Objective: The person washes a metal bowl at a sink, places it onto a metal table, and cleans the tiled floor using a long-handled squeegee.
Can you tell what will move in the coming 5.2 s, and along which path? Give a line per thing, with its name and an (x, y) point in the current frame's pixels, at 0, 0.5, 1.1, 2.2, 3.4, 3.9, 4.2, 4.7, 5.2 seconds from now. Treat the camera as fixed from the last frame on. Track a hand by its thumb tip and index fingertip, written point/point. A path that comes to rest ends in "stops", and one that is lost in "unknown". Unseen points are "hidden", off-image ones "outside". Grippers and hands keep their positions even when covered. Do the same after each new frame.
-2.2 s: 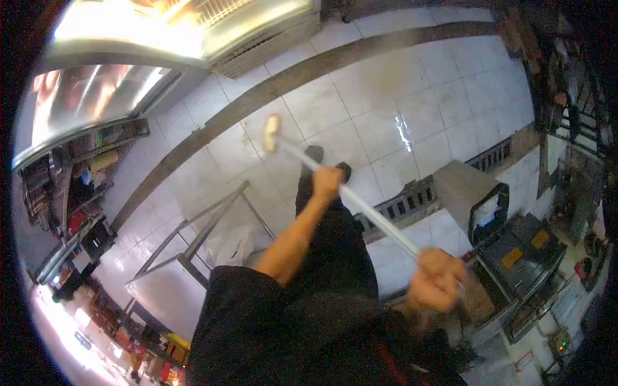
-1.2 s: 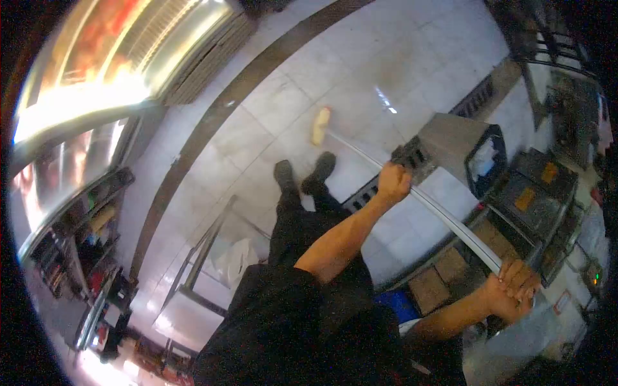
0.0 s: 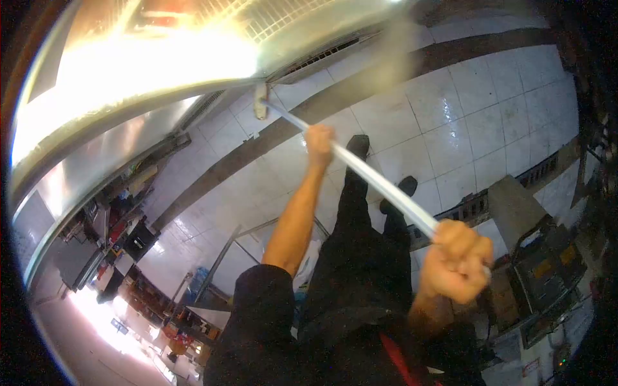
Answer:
long-handled floor brush with pale blue pole and cream head: (342, 153) (291, 150) (293, 160) (535, 238) (559, 154) (559, 148) (553, 189) (484, 232) (399, 214)
left hand: (331, 137)/(330, 140) (283, 136)/(286, 137) (282, 146)/(286, 154) (505, 194)/(493, 196) (514, 127)/(512, 126) (503, 106)/(501, 110) (503, 148)/(493, 149) (464, 207)/(459, 200) (401, 192)/(401, 186)
right hand: (475, 259)/(467, 262) (390, 204)/(383, 208) (388, 216)/(381, 225) (549, 331)/(543, 329) (585, 279)/(581, 280) unknown

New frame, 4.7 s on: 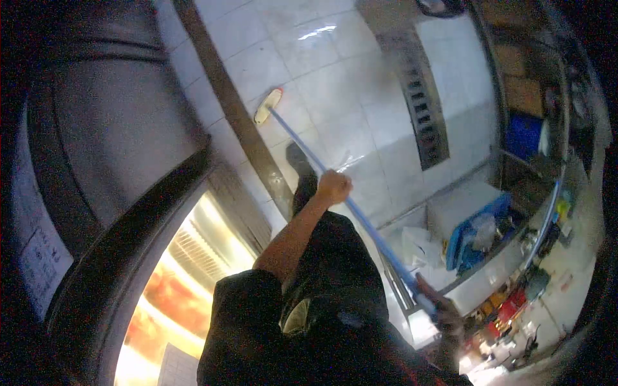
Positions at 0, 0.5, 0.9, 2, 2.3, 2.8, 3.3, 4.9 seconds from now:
long-handled floor brush with pale blue pole and cream head: (353, 208) (353, 230) (381, 263) (323, 223) (323, 206) (349, 225) (370, 166) (368, 136)
left hand: (347, 185)/(342, 186) (346, 206)/(341, 204) (380, 272)/(384, 274) (334, 227)/(328, 227) (335, 216)/(333, 218) (354, 233)/(348, 235) (374, 182)/(369, 183) (369, 165)/(363, 167)
right hand: (431, 311)/(423, 286) (373, 307)/(372, 304) (400, 350)/(400, 348) (365, 331)/(365, 334) (355, 321)/(352, 324) (380, 332)/(378, 336) (402, 293)/(400, 298) (445, 246)/(438, 253)

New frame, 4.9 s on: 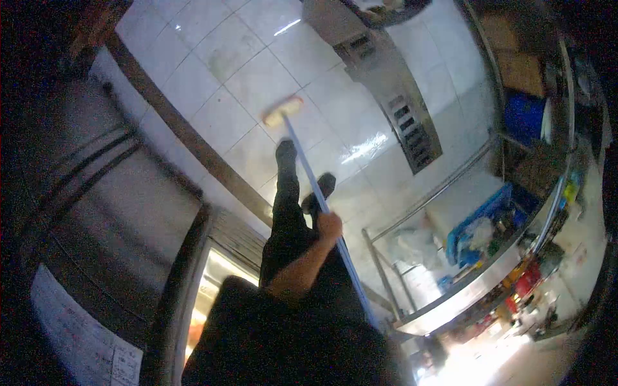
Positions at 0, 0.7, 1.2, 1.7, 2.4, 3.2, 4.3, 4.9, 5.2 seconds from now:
long-handled floor brush with pale blue pole and cream head: (323, 204) (302, 191) (257, 99) (228, 98) (184, 107) (190, 106) (189, 108) (154, 88) (151, 133)
left hand: (336, 217)/(330, 219) (329, 201)/(328, 205) (267, 76)/(271, 82) (235, 90)/(240, 96) (208, 92)/(213, 90) (195, 125)/(199, 124) (209, 105)/(211, 109) (170, 70)/(173, 71) (184, 144)/(187, 143)
right hand: (378, 323)/(377, 323) (367, 315)/(375, 314) (349, 205)/(365, 202) (322, 79)/(336, 79) outside (213, 37)/(224, 31) (242, 3)/(242, 6) unknown

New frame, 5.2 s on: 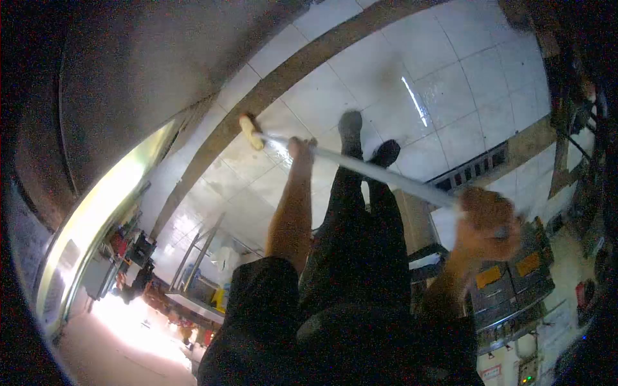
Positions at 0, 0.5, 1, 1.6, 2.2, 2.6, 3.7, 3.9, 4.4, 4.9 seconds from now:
long-handled floor brush with pale blue pole and cream head: (328, 155) (405, 132) (550, 172) (573, 178) (570, 163) (541, 104) (485, 266) (471, 251) (423, 161) (447, 199)
left hand: (300, 131)/(300, 136) (380, 123)/(380, 118) (535, 155)/(527, 153) (552, 157)/(547, 157) (550, 146)/(545, 140) (474, 75)/(465, 72) (455, 217)/(453, 216) (445, 203)/(442, 202) (404, 128)/(401, 121) (425, 153)/(409, 146)
right hand: (492, 207)/(506, 207) (565, 227)/(571, 230) unknown

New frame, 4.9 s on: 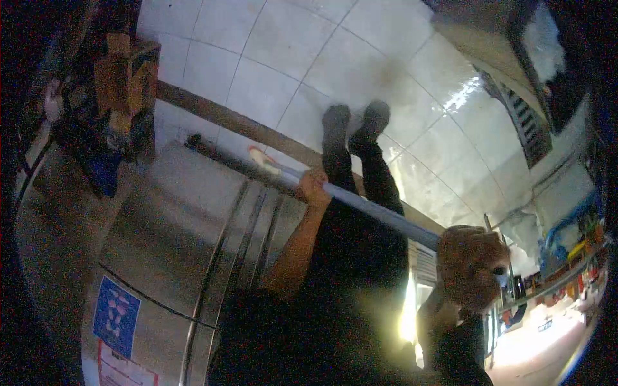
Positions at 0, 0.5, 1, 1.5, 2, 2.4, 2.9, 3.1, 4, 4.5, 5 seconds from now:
long-handled floor brush with pale blue pole and cream head: (338, 193) (521, 251) (429, 274) (468, 315) (479, 294) (492, 307) (457, 309) (462, 339) (304, 318) (184, 245) (225, 257)
left hand: (318, 177)/(326, 183) (487, 156)/(470, 149) (392, 160)/(384, 156) (464, 269)/(462, 259) (464, 231)/(455, 218) (484, 265)/(484, 259) (439, 233)/(432, 220) (466, 263)/(466, 261) (338, 228)/(329, 220) (242, 159)/(240, 160) (260, 174)/(255, 172)

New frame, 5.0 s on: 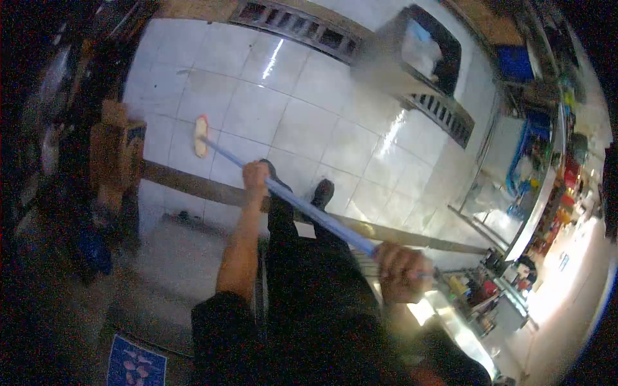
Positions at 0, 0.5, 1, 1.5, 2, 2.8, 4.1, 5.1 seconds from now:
long-handled floor brush with pale blue pole and cream head: (280, 190) (430, 227) (452, 253) (430, 194) (331, 46) outside outside outside
left hand: (273, 175)/(270, 174) (411, 211)/(407, 210) (427, 237)/(424, 234) (408, 176)/(399, 176) (323, 61)/(313, 67) (247, 7)/(244, 10) outside outside
right hand: (428, 282)/(414, 283) (501, 301)/(499, 296) (492, 320)/(490, 321) (479, 262)/(478, 263) (501, 123)/(487, 135) unknown

